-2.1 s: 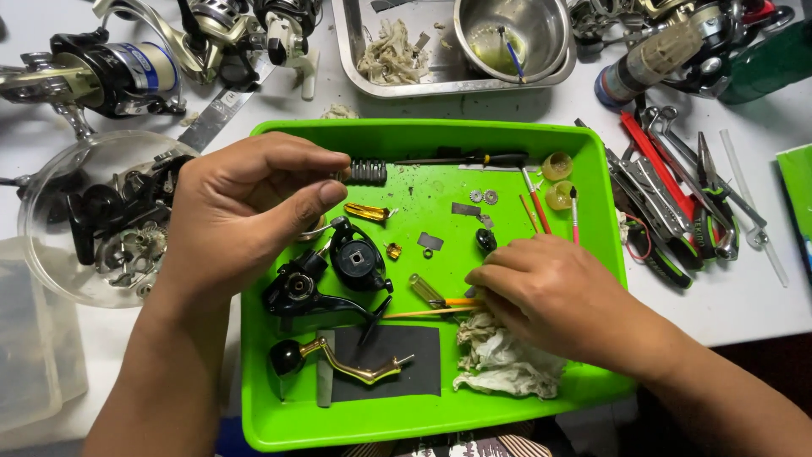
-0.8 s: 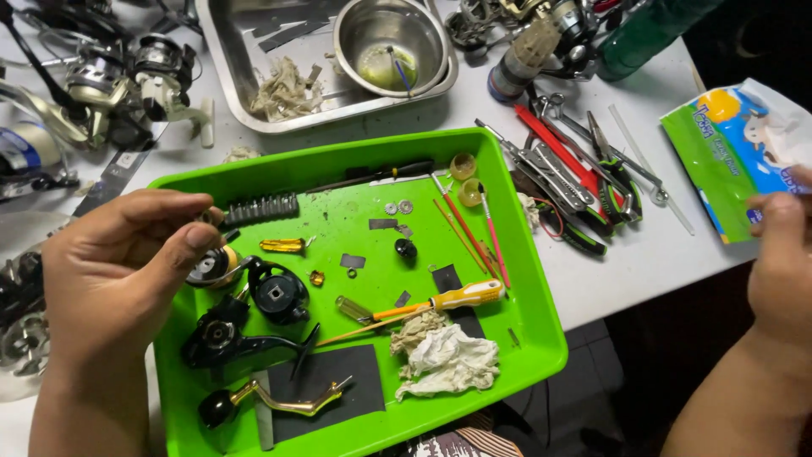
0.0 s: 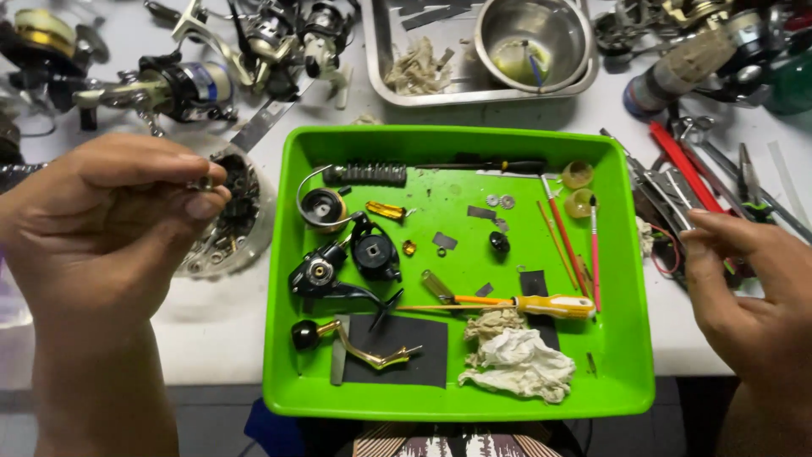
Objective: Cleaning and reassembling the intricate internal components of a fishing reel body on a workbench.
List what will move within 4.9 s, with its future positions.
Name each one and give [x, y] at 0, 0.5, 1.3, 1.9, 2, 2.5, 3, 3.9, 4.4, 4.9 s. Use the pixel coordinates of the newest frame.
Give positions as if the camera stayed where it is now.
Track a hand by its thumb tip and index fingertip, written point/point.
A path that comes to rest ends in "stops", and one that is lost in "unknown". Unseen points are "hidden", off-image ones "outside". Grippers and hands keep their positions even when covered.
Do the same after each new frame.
small screwdriver with translucent yellow handle: [443, 291] [443, 291] [425, 282] [504, 277] [508, 292] [692, 215] [662, 243] [514, 167] [509, 149] [449, 160]
small gray sandpaper piece: [444, 241] [444, 241] [444, 241] [444, 241] [444, 241] [444, 241] [436, 246] [452, 169] [453, 156] [417, 146]
small metal line roller: [200, 184] [269, 257] [280, 247] [325, 210] hidden hidden hidden hidden hidden hidden
yellow and white screwdriver with orange shaft: [528, 305] [528, 305] [513, 316] [501, 325] [499, 327] [498, 296] stops
left hand: [222, 197]/[192, 167] [283, 271]/[272, 245] [288, 259]/[273, 238] [321, 217]/[329, 200] [321, 200]/[343, 191] [430, 234]/[424, 232] [407, 228]/[408, 237] [456, 184]/[455, 183] [436, 170]/[444, 150] [403, 149]/[410, 142]
right hand: [697, 236]/[694, 214] [480, 306]/[472, 290] [430, 290]/[437, 268] [476, 277]/[468, 269] [518, 285]/[510, 276] [685, 271]/[676, 227] [648, 277]/[629, 245] [474, 181]/[463, 180] [467, 166]/[465, 170] [450, 178]/[426, 161]

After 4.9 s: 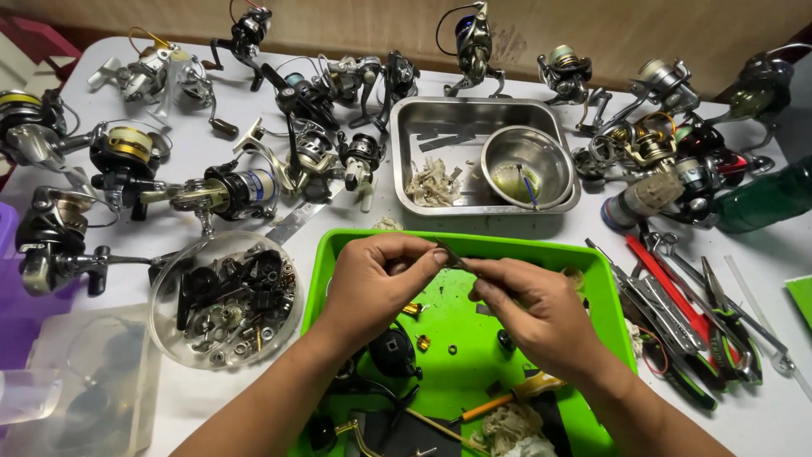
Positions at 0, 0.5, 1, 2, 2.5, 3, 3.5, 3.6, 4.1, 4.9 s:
small gray sandpaper piece: [449, 256] [454, 263] [461, 265] [460, 269] [467, 280] [470, 280] [470, 272] stops
left hand: [440, 260]/[445, 253] [445, 270]/[451, 258] [452, 271]/[460, 257] [460, 271]/[459, 267] [462, 279]/[469, 273] [469, 286]/[467, 275] [465, 279]/[465, 268] stops
right hand: [478, 286]/[457, 270] [475, 287]/[458, 255] [476, 288]/[470, 260] [473, 287]/[466, 273] [478, 289]/[462, 287] [473, 287]/[465, 286] [475, 277]/[461, 273] [476, 276]/[462, 270] [477, 275]/[468, 270] [477, 282]/[472, 276]

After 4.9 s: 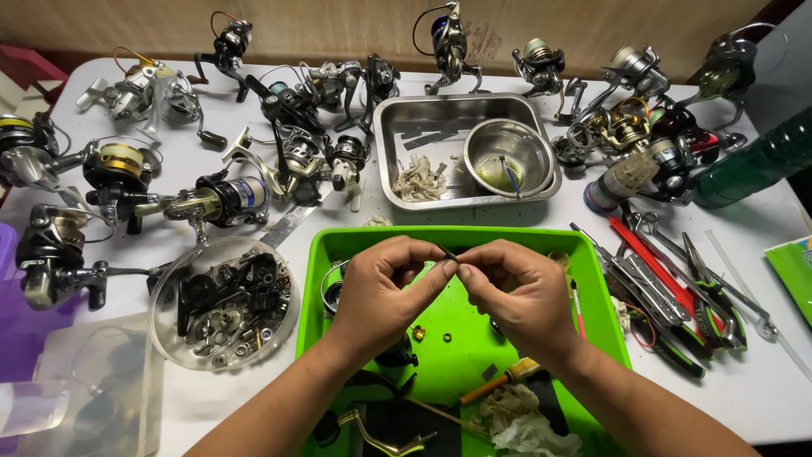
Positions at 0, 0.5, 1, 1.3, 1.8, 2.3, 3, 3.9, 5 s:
small screwdriver with translucent yellow handle: [462, 263] [467, 276] [471, 289] [473, 298] [469, 302] [452, 272] [475, 305] [470, 310] [475, 318]
small gray sandpaper piece: [452, 256] [446, 256] [449, 259] [446, 261] [437, 256] [439, 258] [448, 265] [446, 272] [443, 269]
left hand: [451, 263]/[447, 258] [443, 262]/[441, 260] [443, 272]/[448, 259] [450, 275]/[451, 264] [440, 262]/[443, 255] [443, 255]/[445, 251] [449, 277]/[444, 266] [448, 283]/[448, 275] [445, 277]/[444, 269]
right hand: [462, 269]/[457, 264] [457, 271]/[455, 264] [465, 271]/[456, 271] [461, 275]/[452, 278] [453, 285]/[443, 269] [450, 276]/[445, 262] [462, 276]/[454, 276] [460, 284]/[456, 287] [451, 290]/[451, 280]

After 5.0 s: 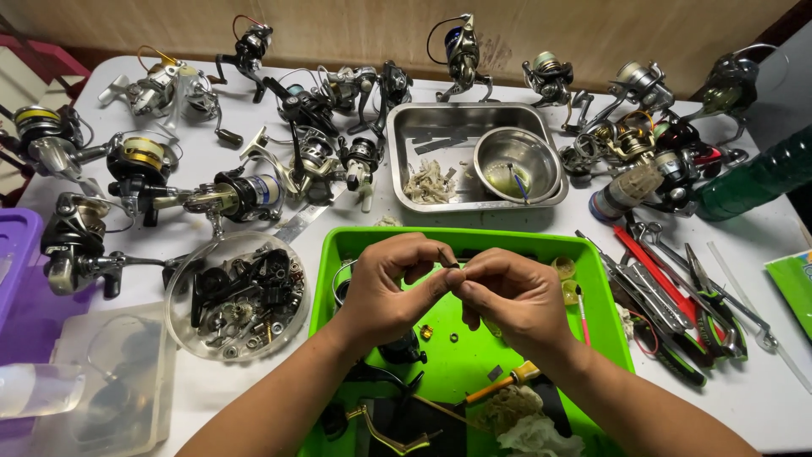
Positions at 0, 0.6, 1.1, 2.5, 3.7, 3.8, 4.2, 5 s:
small screwdriver with translucent yellow handle: [485, 317] hidden hidden [474, 263] [477, 293] [479, 293] [480, 293] [472, 280]
small gray sandpaper piece: [455, 268] [459, 267] [465, 262] [403, 267] hidden hidden hidden hidden
left hand: [459, 275]/[458, 267] [462, 273]/[459, 266] [463, 270]/[459, 261] [431, 248]/[450, 242] [453, 292]/[439, 295] [454, 292]/[434, 296] [454, 288]/[442, 293] [451, 281]/[448, 281]
right hand: [462, 289]/[463, 279] [462, 284]/[462, 278] [468, 271]/[465, 267] [482, 262]/[478, 263] [466, 284]/[469, 289] [466, 283]/[468, 288] [466, 283]/[465, 287] [470, 273]/[467, 279]

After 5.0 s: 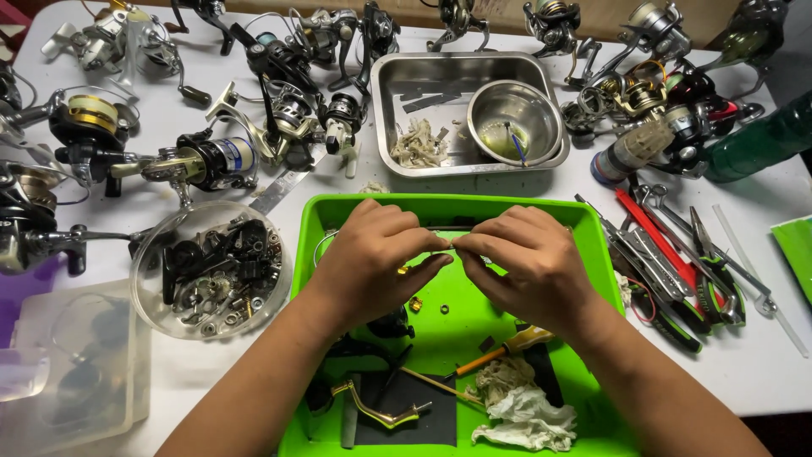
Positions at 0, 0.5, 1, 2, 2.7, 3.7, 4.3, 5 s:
small screwdriver with translucent yellow handle: [462, 251] [464, 249] [458, 249] [452, 257] hidden hidden [463, 222] [473, 254]
left hand: [440, 251]/[436, 252] [441, 245]/[435, 249] [446, 253]/[451, 235] [447, 261]/[448, 251] [452, 245]/[441, 247] [448, 239]/[448, 232] [389, 211]/[434, 194] [443, 238]/[450, 233]
right hand: [460, 244]/[456, 250] [459, 242]/[450, 245] [464, 251]/[452, 248] [457, 262]/[450, 253] [452, 249]/[453, 246] [452, 244]/[442, 233] [471, 226]/[465, 218] [463, 242]/[450, 248]

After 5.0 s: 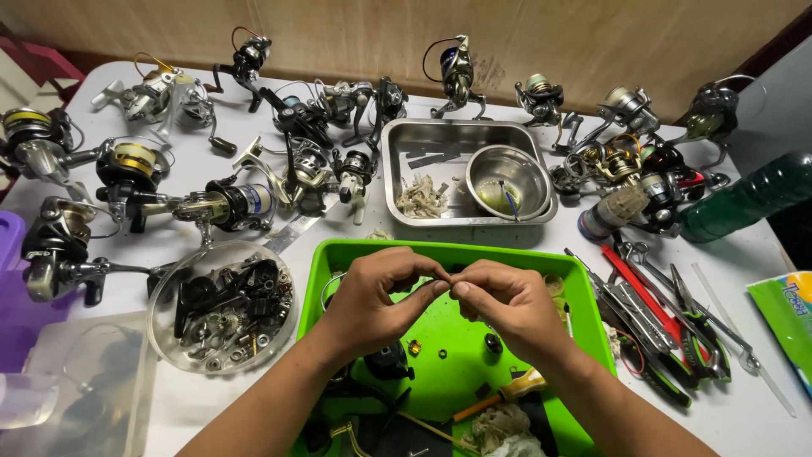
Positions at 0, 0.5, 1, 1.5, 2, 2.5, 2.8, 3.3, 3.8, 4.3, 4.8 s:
small screwdriver with translucent yellow handle: [469, 298] [475, 317] [474, 324] [472, 306] [471, 286] [469, 265] [473, 265] [469, 270] [461, 275] stops
small metal line roller: hidden hidden hidden hidden hidden hidden hidden [429, 263] [446, 274] [450, 278] [449, 282]
left hand: [443, 282]/[450, 277] [448, 288]/[453, 284] [448, 303]/[454, 294] [439, 291]/[443, 289] [438, 279]/[444, 272] [407, 249]/[416, 230] [409, 239]/[412, 225] [423, 260]/[430, 246] [440, 283]/[449, 262] [438, 285]/[449, 266] [441, 291]/[450, 274]
right hand: [461, 286]/[448, 291] [458, 298]/[450, 296] [458, 308]/[454, 306] [449, 299]/[440, 288] [448, 283]/[449, 277] [476, 269]/[471, 265] [478, 269]/[473, 266] [474, 273]/[470, 273] [466, 278]/[464, 278] [463, 283]/[461, 280] [461, 284]/[456, 281]

